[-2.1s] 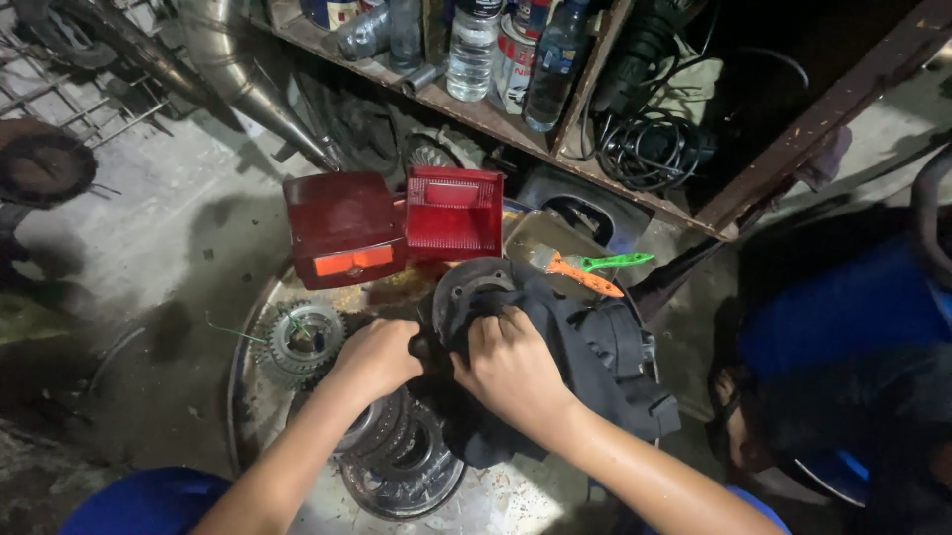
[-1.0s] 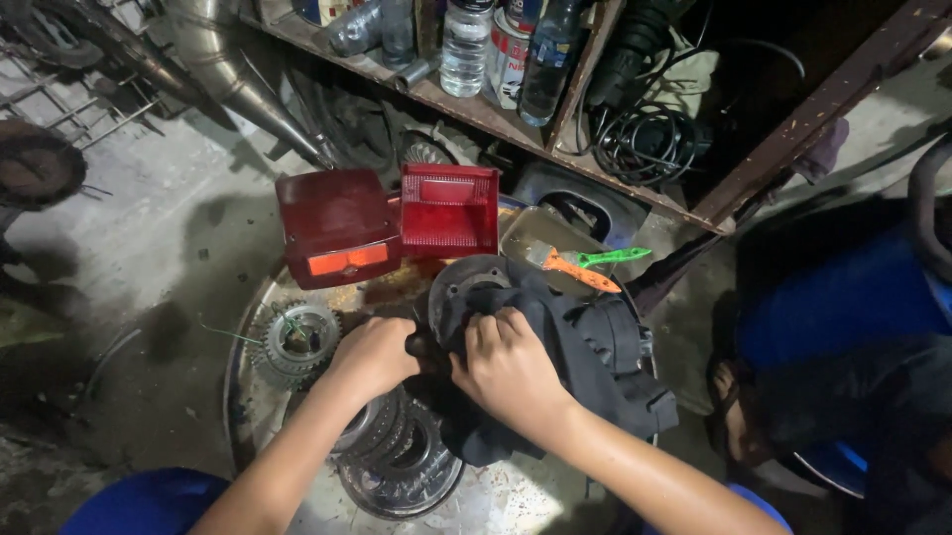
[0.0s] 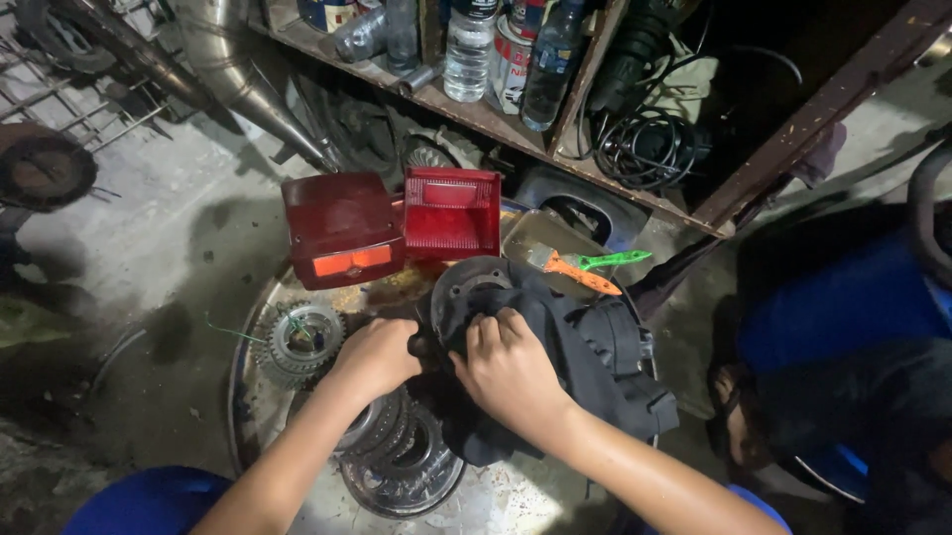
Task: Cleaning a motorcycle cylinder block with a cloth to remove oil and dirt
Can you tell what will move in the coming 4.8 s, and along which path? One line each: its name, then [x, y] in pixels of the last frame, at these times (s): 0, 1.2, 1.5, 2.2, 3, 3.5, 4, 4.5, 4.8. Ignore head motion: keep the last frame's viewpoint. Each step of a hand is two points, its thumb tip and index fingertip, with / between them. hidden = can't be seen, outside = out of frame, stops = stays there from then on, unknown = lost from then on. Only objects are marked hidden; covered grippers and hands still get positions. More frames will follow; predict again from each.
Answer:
left hand: [419, 365]/[411, 330] [417, 362]/[414, 337] [425, 360]/[418, 341] [419, 360]/[417, 348] [416, 361]/[413, 341] [412, 364]/[411, 351] [422, 365]/[416, 350] [415, 362]/[409, 354] [417, 360]/[415, 336]

